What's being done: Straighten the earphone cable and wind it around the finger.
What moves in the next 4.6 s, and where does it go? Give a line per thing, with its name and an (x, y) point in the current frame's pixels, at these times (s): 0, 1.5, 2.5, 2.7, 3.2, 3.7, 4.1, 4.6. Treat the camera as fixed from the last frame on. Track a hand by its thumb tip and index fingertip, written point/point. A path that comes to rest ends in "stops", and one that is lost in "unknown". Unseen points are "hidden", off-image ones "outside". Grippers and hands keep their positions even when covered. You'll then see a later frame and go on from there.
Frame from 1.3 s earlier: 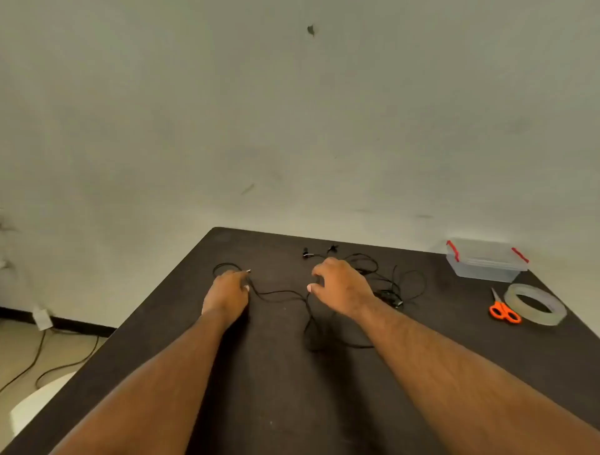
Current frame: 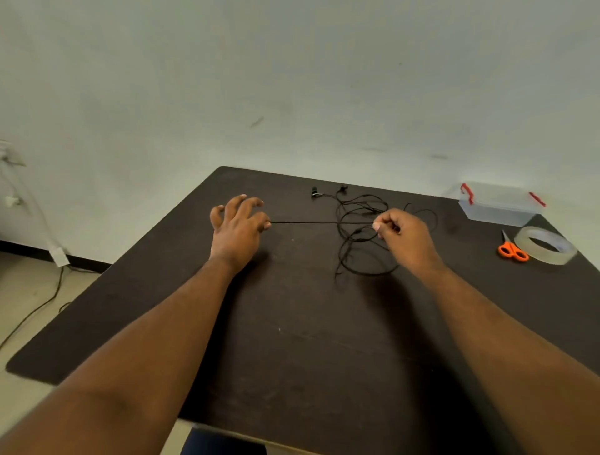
black wired earphones: (339, 223) (345, 232) (348, 177) (347, 202) (354, 189) (327, 167) (342, 168) (330, 165)
left hand: (262, 224)/(266, 225) (342, 232)/(344, 228) (224, 159)/(228, 160) (252, 171)/(253, 170) (348, 183)/(347, 185) (262, 161)/(265, 161) (340, 165)/(339, 159) (280, 153)/(280, 158)
right hand: (377, 224)/(376, 228) (349, 233)/(350, 234) (427, 191)/(423, 196) (411, 186)/(405, 189) (356, 181)/(357, 186) (387, 177)/(386, 180) (346, 167)/(343, 171) (372, 181)/(371, 183)

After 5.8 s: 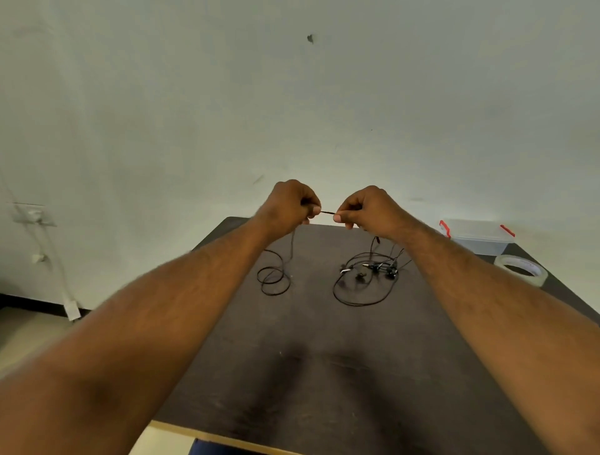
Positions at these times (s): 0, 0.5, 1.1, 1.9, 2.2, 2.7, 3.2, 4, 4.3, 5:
black wired earphones: (327, 213) (310, 210) (311, 231) (315, 236) (317, 263) (321, 233) (326, 228) (318, 237) (328, 239) (314, 218)
left hand: (316, 209)/(317, 212) (242, 203)/(249, 207) (248, 226)/(252, 230) (248, 224)/(249, 231) (292, 233)/(289, 239) (307, 229)/(305, 230) (264, 221)/(264, 230) (312, 220)/(310, 225) (306, 219)/(304, 222) (305, 217)/(303, 219)
right hand: (333, 217)/(336, 220) (362, 220)/(359, 221) (382, 228)/(382, 233) (388, 240)/(386, 237) (370, 281)/(373, 240) (334, 233)/(337, 235) (382, 229)/(383, 231) (321, 243)/(311, 225) (337, 229)/(315, 218) (321, 219)/(320, 224)

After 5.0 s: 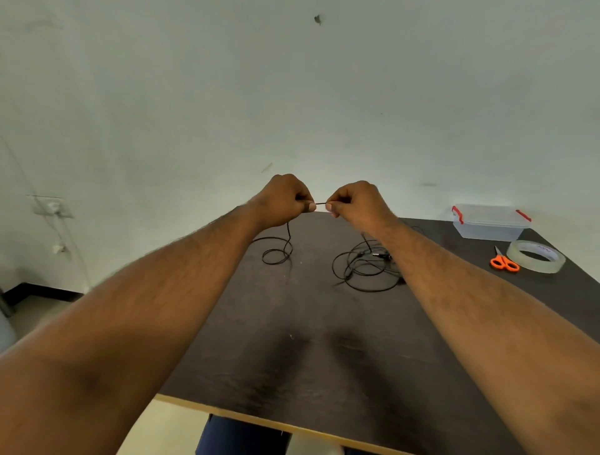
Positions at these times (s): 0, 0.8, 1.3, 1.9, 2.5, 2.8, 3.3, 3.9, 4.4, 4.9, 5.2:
black wired earphones: (322, 204) (350, 212) (324, 247) (346, 208) (358, 202) (344, 221) (339, 237) (377, 218) (389, 214) (385, 236) (362, 241)
left hand: (313, 203)/(312, 205) (252, 209)/(251, 210) (309, 208)/(306, 209) (281, 199)/(287, 208) (263, 183)/(271, 190) (290, 187)/(294, 196) (337, 214)/(330, 223) (292, 211)/(291, 219) (278, 216)/(274, 222) (368, 282)/(369, 291) (341, 172)/(350, 174)
right hand: (329, 204)/(328, 209) (413, 218)/(411, 221) (334, 213)/(336, 195) (362, 206)/(361, 208) (392, 210)/(391, 213) (387, 240)/(394, 213) (331, 223)/(332, 217) (388, 214)/(388, 212) (404, 209)/(404, 208) (400, 204)/(397, 202) (359, 240)/(358, 241)

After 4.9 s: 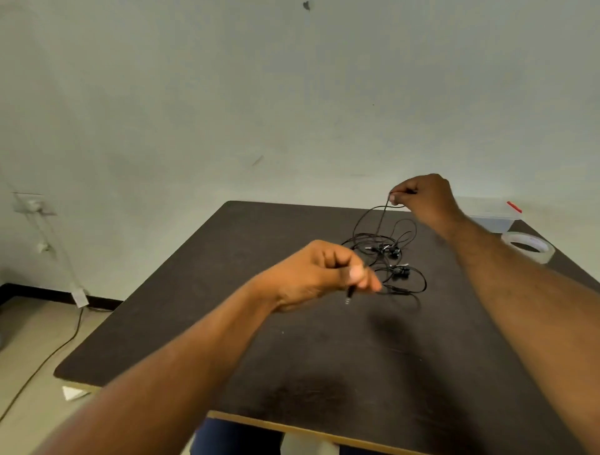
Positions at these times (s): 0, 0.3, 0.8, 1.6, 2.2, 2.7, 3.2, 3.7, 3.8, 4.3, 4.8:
black wired earphones: (377, 230) (354, 235) (343, 214) (326, 213) (337, 230) (337, 222) (307, 215) (342, 230) (340, 225) (302, 198) (336, 233)
left hand: (360, 277)/(361, 287) (332, 164)/(340, 166) (321, 211)/(327, 211) (315, 190)/(322, 180) (328, 229)/(345, 226) (334, 225)/(350, 204) (294, 234)/(309, 199) (328, 251)/(355, 218) (329, 245)/(355, 213) (292, 181)/(305, 175) (334, 227)/(351, 227)
right hand: (392, 197)/(389, 195) (351, 234)/(350, 235) (348, 211)/(345, 213) (329, 222)/(329, 240) (335, 220)/(332, 222) (341, 220)/(342, 229) (332, 228)/(330, 232) (341, 195)/(351, 196) (344, 194)/(351, 202) (318, 239)/(313, 245) (338, 195)/(342, 193)

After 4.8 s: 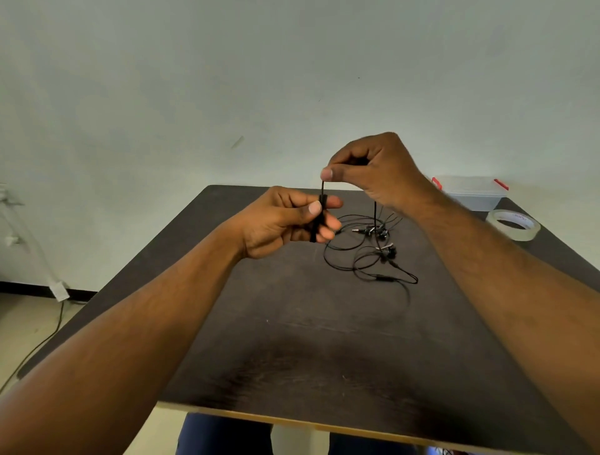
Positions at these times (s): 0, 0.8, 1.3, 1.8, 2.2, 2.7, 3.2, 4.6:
black wired earphones: (320, 214) (307, 209) (309, 196) (283, 176) (312, 215) (309, 193) (279, 185) (316, 224)
left hand: (318, 208)/(336, 208) (307, 200)/(320, 200) (312, 181)/(332, 181) (274, 160)/(288, 152) (316, 211)/(327, 218) (303, 175)/(327, 173) (276, 164)/(292, 164) (306, 185)/(299, 216)
right hand: (321, 173)/(325, 171) (318, 193)/(316, 194) (318, 178)/(317, 197) (306, 219)/(298, 220) (320, 185)/(315, 187) (317, 190)/(312, 205) (309, 221)/(306, 232) (323, 197)/(317, 197)

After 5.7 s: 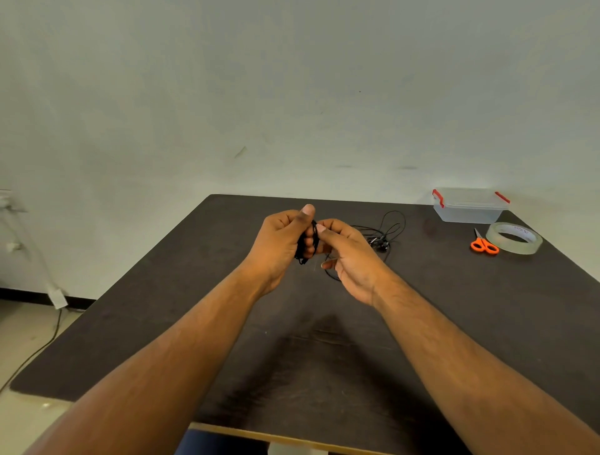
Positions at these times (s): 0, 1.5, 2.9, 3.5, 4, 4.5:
black wired earphones: (307, 242) (313, 270) (304, 269) (303, 266) (310, 266) (309, 271)
left hand: (311, 206)/(311, 234) (312, 260)/(313, 255) (295, 260)/(306, 262) (291, 259)/(300, 259) (289, 262)/(298, 254) (288, 260)/(297, 253)
right hand: (317, 226)/(309, 232) (312, 252)/(305, 249) (308, 264)/(312, 273) (301, 266)/(292, 261) (306, 270)/(304, 255) (305, 274)/(300, 265)

